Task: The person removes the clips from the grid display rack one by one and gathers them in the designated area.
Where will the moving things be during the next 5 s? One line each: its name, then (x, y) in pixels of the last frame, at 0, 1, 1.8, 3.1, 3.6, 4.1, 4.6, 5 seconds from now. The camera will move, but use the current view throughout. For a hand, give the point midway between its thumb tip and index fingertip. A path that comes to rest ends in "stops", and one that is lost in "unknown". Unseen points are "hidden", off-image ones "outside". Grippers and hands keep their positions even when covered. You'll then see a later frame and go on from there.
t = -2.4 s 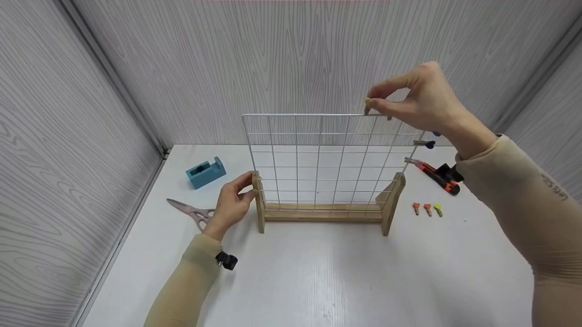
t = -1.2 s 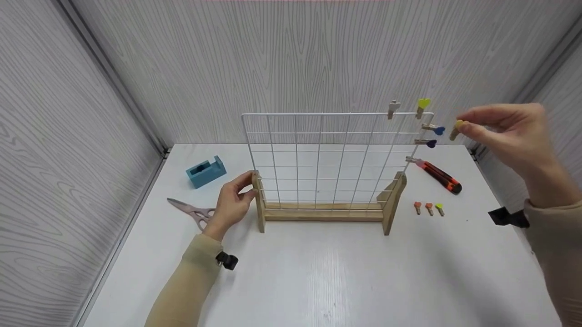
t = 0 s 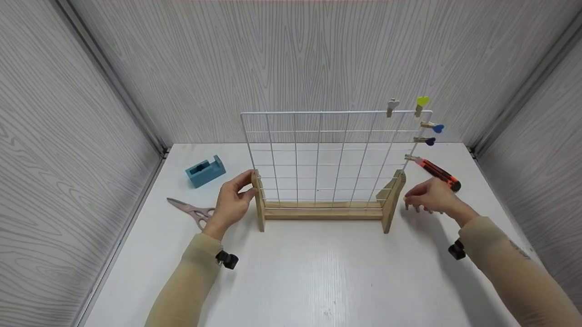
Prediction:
wooden clip with white heart: (392, 107) (392, 107) (392, 107) (390, 108) (391, 108) (399, 97) (448, 89) (481, 125)
right hand: (401, 196) (398, 196) (423, 176) (391, 95) (388, 98) (398, 87) (449, 81) (480, 116)

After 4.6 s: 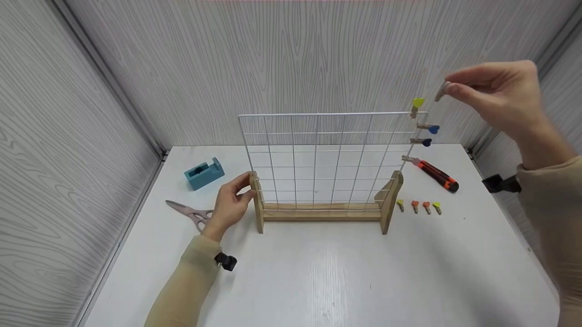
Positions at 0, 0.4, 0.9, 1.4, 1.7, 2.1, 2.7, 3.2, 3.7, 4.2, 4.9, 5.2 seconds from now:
wooden clip with white heart: (442, 91) (475, 126) (468, 183) (448, 208) stops
wooden clip with neon yellow heart: (416, 107) (416, 107) (416, 107) (416, 107) (416, 107) (416, 107) (416, 107) (416, 107) (416, 107) (416, 107) (417, 106) (431, 103)
right hand: (444, 83) (476, 117) (462, 176) (445, 198) (444, 199) (450, 193) (442, 164) (437, 135) (429, 102) (414, 99) (416, 96) (429, 94)

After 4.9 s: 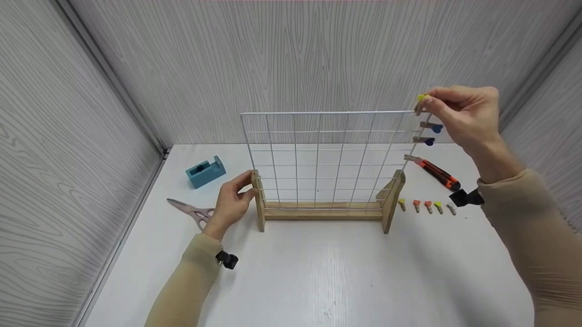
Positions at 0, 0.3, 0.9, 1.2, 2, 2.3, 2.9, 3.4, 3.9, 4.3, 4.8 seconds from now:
wooden clip with neon yellow heart: (420, 104) (435, 101) (446, 119) (452, 134) (416, 209) (410, 221) (404, 225) stops
right hand: (420, 95) (433, 93) (445, 112) (452, 127) (413, 200) (404, 213) (399, 217) (400, 217) (409, 204) (431, 169) (439, 130)

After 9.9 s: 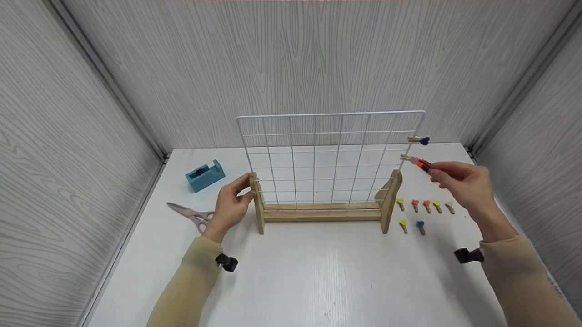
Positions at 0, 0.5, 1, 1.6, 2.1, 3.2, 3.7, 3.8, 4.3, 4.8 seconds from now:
wooden clip with dark purple heart: (419, 140) (419, 140) (420, 140) (428, 143) (440, 155) (442, 206) (434, 227) stops
right hand: (426, 165) (423, 140) (422, 137) (430, 140) (443, 152) (438, 195) (429, 214) (429, 216) (430, 218) (433, 208)

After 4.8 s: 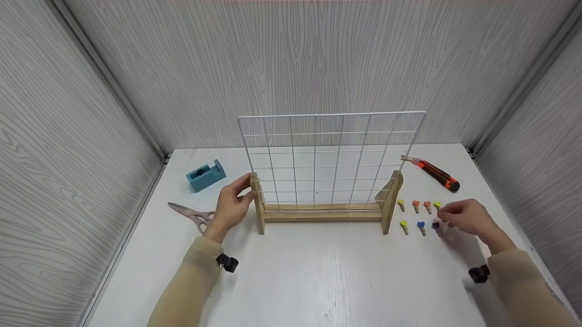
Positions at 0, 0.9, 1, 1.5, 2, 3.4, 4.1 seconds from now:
wooden clip with pink heart: (410, 159) (410, 159) (410, 159) (410, 159) (416, 161) (450, 210) (447, 226)
right hand: (433, 209) (419, 166) (415, 164) (411, 156) (416, 159) (444, 198) (443, 216)

